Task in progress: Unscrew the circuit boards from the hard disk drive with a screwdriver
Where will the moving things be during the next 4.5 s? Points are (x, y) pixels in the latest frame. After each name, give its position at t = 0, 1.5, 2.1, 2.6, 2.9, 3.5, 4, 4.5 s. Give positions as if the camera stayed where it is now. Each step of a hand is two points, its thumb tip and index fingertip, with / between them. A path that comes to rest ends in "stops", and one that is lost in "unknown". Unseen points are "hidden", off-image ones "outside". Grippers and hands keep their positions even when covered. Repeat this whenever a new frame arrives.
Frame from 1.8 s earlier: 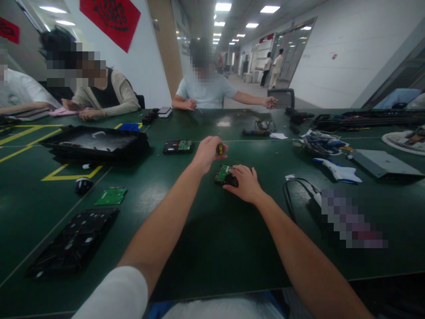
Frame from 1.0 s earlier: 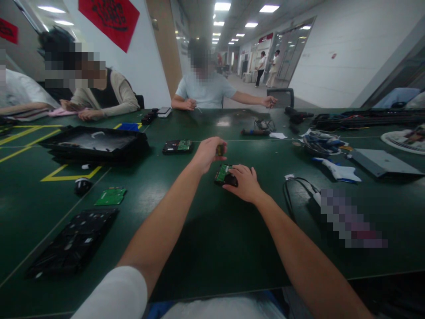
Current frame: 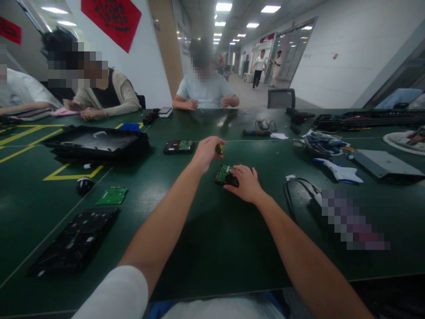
left hand: (221, 140)/(223, 143) (225, 140)/(226, 140) (227, 147)/(229, 137) (228, 148)/(224, 135) (226, 147)/(230, 138) (228, 144)/(228, 136) (228, 143)/(227, 139) (227, 140)/(227, 140)
right hand: (226, 185)/(229, 171) (226, 185)/(229, 171) (226, 185)/(229, 171) (226, 185)/(229, 171) (225, 185)/(229, 171) (234, 174)/(229, 170) (225, 182)/(229, 171) (225, 183)/(229, 171)

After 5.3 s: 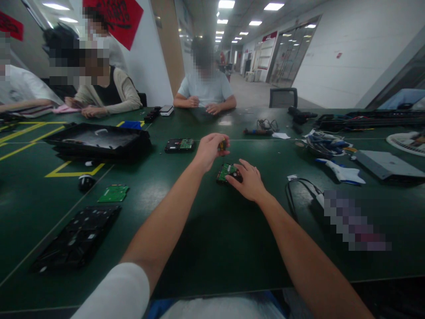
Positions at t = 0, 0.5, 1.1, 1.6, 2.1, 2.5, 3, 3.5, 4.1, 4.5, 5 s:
yellow and black screwdriver: (222, 148) (220, 147) (220, 147) (213, 140) (208, 139) stops
black hard disk drive with green circuit board: (235, 175) (235, 175) (236, 176) (226, 176) stops
left hand: (225, 137)/(228, 139) (223, 135)/(226, 137) (224, 135)/(226, 138) (214, 128)/(217, 130) (208, 128)/(211, 130) stops
right hand: (231, 175)/(235, 164) (261, 170)/(256, 166) (257, 172)/(250, 168) (248, 175)/(247, 166) (254, 170)/(252, 171) (252, 170)/(252, 171) (254, 170)/(254, 172) (213, 177)/(212, 178) (214, 180)/(210, 181) (217, 181)/(218, 166) (221, 188)/(219, 168)

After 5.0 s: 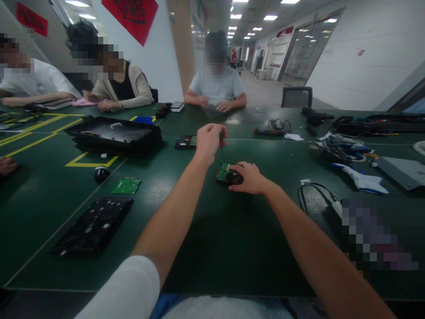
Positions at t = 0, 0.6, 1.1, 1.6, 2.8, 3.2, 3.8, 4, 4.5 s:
yellow and black screwdriver: (221, 138) (229, 142) (230, 143) (229, 144) (230, 143) (231, 143) (235, 145) stops
black hard disk drive with green circuit board: (234, 175) (245, 179) (245, 185) stops
left hand: (223, 126)/(225, 130) (237, 131)/(234, 135) (238, 136)/(236, 137) (237, 136)/(236, 138) (239, 137)/(237, 139) (239, 137)/(237, 139) (245, 141)/(241, 142) stops
right hand: (231, 188)/(229, 168) (234, 182)/(245, 169) (249, 173)/(250, 174) (252, 169)/(253, 166) stops

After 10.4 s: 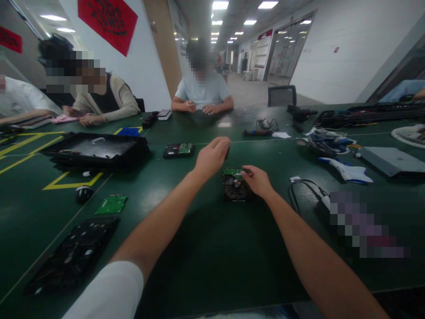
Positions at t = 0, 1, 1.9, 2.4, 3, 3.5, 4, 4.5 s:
left hand: (227, 147)/(233, 143) (224, 149)/(227, 141) (222, 148)/(226, 139) (228, 150)/(221, 142) (228, 152)/(222, 139) (221, 150)/(225, 140) (226, 152)/(220, 142) (225, 152)/(230, 139)

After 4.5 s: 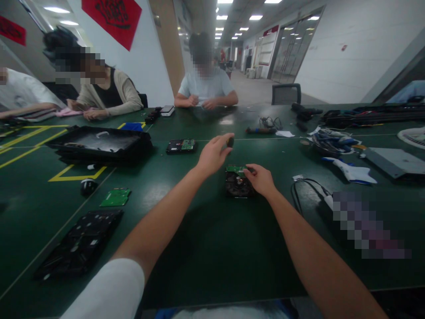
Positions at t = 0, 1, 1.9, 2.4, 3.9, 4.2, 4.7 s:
yellow and black screwdriver: (230, 145) (228, 151) (223, 150) stops
left hand: (229, 149)/(235, 135) (231, 142)/(234, 142) (227, 140)/(227, 143) (229, 136)/(228, 138) stops

